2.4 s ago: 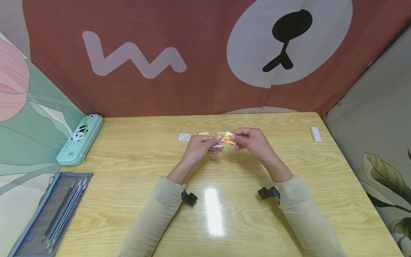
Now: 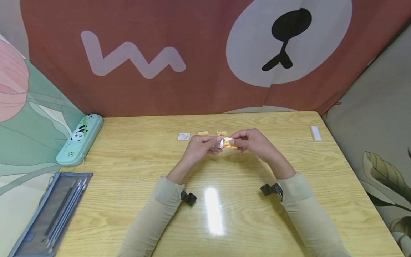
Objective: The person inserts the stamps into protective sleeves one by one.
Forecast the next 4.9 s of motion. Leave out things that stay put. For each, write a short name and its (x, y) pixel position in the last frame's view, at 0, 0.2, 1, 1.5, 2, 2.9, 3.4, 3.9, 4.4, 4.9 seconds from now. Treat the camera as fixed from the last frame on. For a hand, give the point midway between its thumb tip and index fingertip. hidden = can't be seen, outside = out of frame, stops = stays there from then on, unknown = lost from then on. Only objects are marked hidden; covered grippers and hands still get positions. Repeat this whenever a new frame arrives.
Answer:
orange and yellow stamp: (230, 143) (230, 143) (231, 139) (231, 135) (231, 134) (230, 132) (227, 136) stops
clear plastic sleeve: (218, 143) (218, 143) (217, 137) (215, 135) (216, 135) stops
right hand: (231, 142) (230, 142) (231, 138) (234, 135) (235, 135) (234, 132) (231, 136) stops

